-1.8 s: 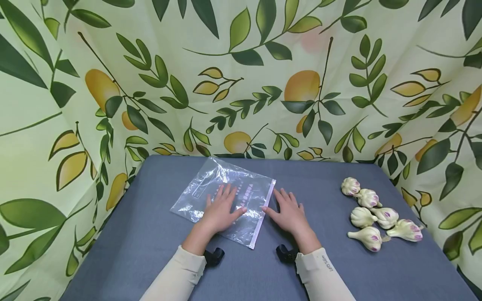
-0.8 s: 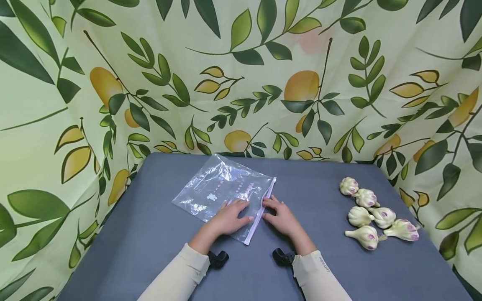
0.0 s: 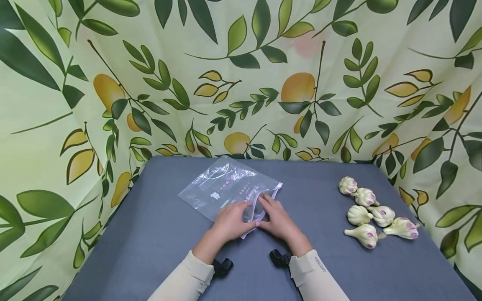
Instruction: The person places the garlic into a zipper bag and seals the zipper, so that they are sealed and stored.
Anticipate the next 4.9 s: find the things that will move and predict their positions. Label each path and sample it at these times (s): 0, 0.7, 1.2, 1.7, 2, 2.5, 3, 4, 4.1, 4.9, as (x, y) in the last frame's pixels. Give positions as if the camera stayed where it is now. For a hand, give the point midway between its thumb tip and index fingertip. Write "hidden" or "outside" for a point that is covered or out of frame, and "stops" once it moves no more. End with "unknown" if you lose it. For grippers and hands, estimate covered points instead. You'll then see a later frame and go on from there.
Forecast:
white and purple garlic bulb: (359, 215) (359, 215) (359, 215) (359, 215) (346, 213) (330, 207) (308, 206) (301, 204) (300, 202) (296, 201)
left hand: (257, 214) (255, 225) (255, 224) (254, 223) stops
right hand: (259, 211) (263, 205) (295, 197) (357, 202) (346, 207) (333, 200) (308, 202) (301, 203) (300, 203) (298, 200)

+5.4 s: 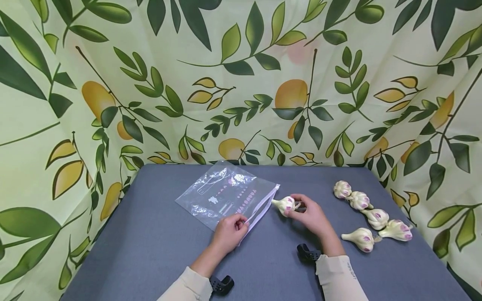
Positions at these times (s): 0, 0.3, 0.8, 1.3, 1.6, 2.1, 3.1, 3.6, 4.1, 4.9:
white and purple garlic bulb: (286, 206) (269, 212) (262, 212) (262, 211) (258, 211) stops
white and purple garlic bulb: (362, 239) (362, 239) (362, 239) (362, 239) (362, 239) (362, 239) (362, 239) (359, 242) (358, 241) (326, 234)
right hand: (290, 206) (273, 212) (264, 215) (266, 214) (265, 212) (262, 214) (349, 213) (370, 239) (367, 237) (330, 230)

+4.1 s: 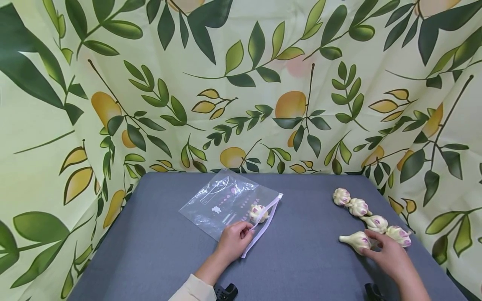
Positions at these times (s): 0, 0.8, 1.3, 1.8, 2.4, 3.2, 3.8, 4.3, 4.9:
white and purple garlic bulb: (258, 214) (258, 214) (258, 214) (258, 214) (253, 204) (250, 203) (250, 203) (248, 198) (248, 197)
white and purple garlic bulb: (359, 242) (329, 235) (312, 224) (284, 218) (274, 214) (257, 217) (252, 215) (246, 210) (246, 211)
right hand: (367, 243) (331, 236) (315, 223) (287, 220) (276, 215) (270, 219) (261, 223) (258, 223) (295, 210)

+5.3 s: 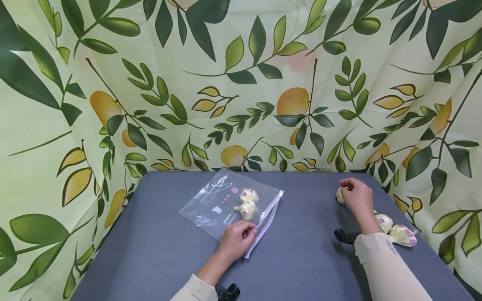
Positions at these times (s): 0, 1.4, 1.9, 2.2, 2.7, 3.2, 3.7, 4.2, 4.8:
white and purple garlic bulb: (342, 195) (327, 197) (320, 199) (319, 201) (321, 206) (318, 208) (315, 207) (306, 208) (283, 217)
right hand: (348, 187) (329, 200) (322, 204) (323, 205) (328, 207) (324, 204) (321, 203) (311, 207) (288, 217)

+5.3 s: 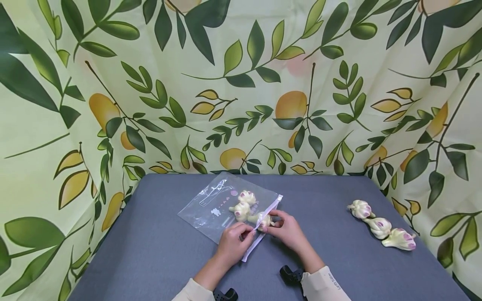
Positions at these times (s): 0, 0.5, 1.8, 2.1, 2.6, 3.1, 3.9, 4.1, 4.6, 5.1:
white and purple garlic bulb: (242, 212) (239, 210) (230, 205) stops
white and purple garlic bulb: (263, 221) (257, 220) (242, 216) stops
white and purple garlic bulb: (360, 209) (360, 209) (360, 209) (357, 209) (352, 209) (329, 210) (313, 213) (313, 211) (308, 212) (305, 213)
right hand: (268, 223) (265, 228) (306, 205) (349, 197) (353, 208) (333, 215) (316, 221) (316, 219) (309, 209) (308, 215)

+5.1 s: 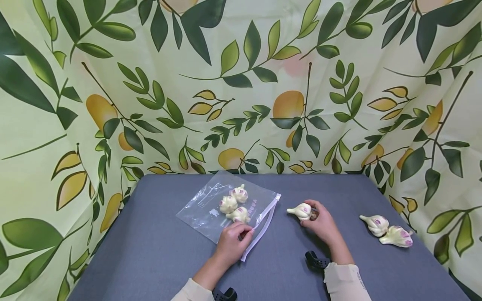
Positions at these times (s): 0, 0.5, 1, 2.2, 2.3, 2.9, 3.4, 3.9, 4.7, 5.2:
white and purple garlic bulb: (303, 212) (294, 215) (272, 221) (255, 213) (255, 212) (246, 206) stops
right hand: (306, 214) (296, 217) (274, 221) (263, 222) (262, 222) (254, 218) (275, 222) (363, 210) (392, 228) (391, 233)

